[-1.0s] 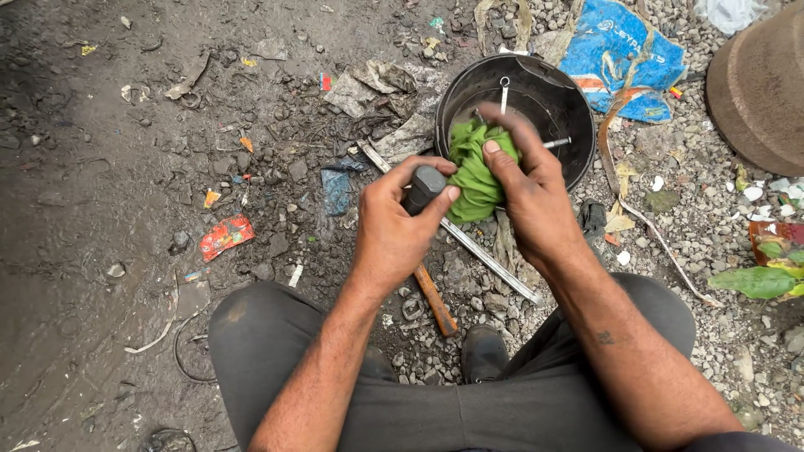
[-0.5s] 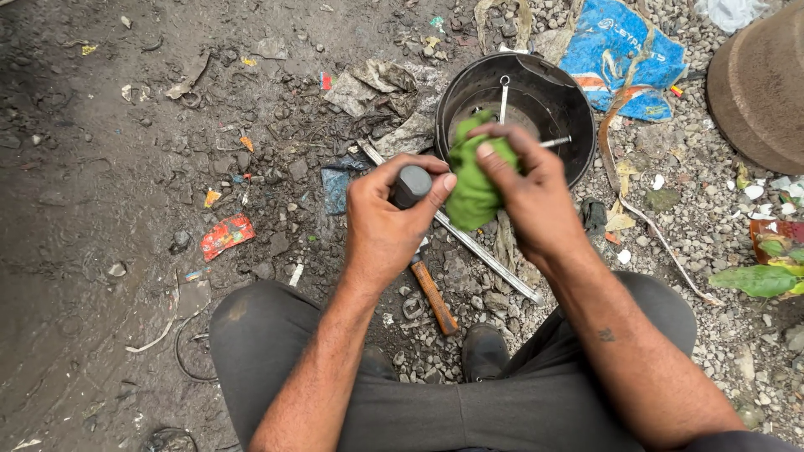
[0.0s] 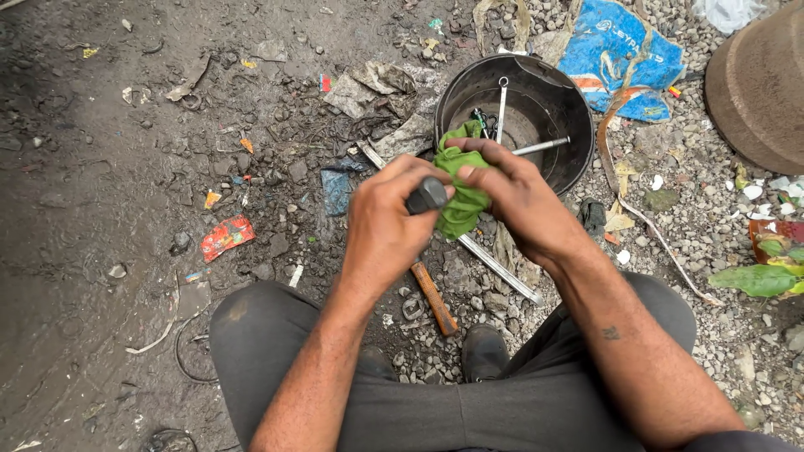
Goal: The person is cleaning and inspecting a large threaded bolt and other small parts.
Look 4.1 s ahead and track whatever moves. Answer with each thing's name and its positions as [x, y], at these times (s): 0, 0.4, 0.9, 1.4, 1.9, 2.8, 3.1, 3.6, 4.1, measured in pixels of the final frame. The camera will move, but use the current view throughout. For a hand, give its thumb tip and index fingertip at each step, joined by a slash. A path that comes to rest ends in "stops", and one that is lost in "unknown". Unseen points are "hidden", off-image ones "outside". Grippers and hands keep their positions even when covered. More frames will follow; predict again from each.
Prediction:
large dark hex-head bolt: [426, 197] [387, 179] [416, 199] [433, 203] [430, 212] [423, 203] [429, 209] [425, 208] [427, 200]
green cloth rag: [461, 182] [452, 197] [464, 185] [463, 187] [456, 186] [466, 194] [472, 186] [477, 181] [479, 203]
left hand: [443, 194]/[445, 180] [420, 168]/[416, 169] [462, 209]/[448, 165] [478, 221]/[453, 154] [451, 207]/[449, 155] [460, 202]/[443, 181] [461, 197]/[446, 173] [460, 191]/[444, 189] [472, 205]/[457, 191]
right hand: [472, 165]/[450, 146] [442, 196]/[430, 175] [455, 179]/[441, 164] [478, 168]/[472, 144] [481, 165]/[459, 146] [451, 186]/[420, 152] [449, 187]/[423, 148] [448, 186]/[430, 170] [468, 172]/[452, 122]

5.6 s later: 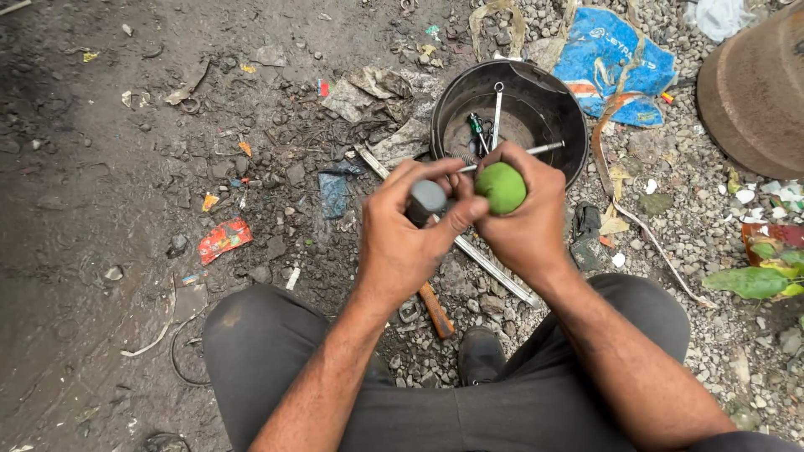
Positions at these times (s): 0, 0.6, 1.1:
green cloth rag: [501, 188] [485, 199] [477, 206]
left hand: [477, 197]/[458, 171] [446, 213]/[444, 188] [422, 222]/[449, 184]
right hand: [459, 179]/[482, 180] [476, 201]/[485, 178] [473, 212]/[479, 191]

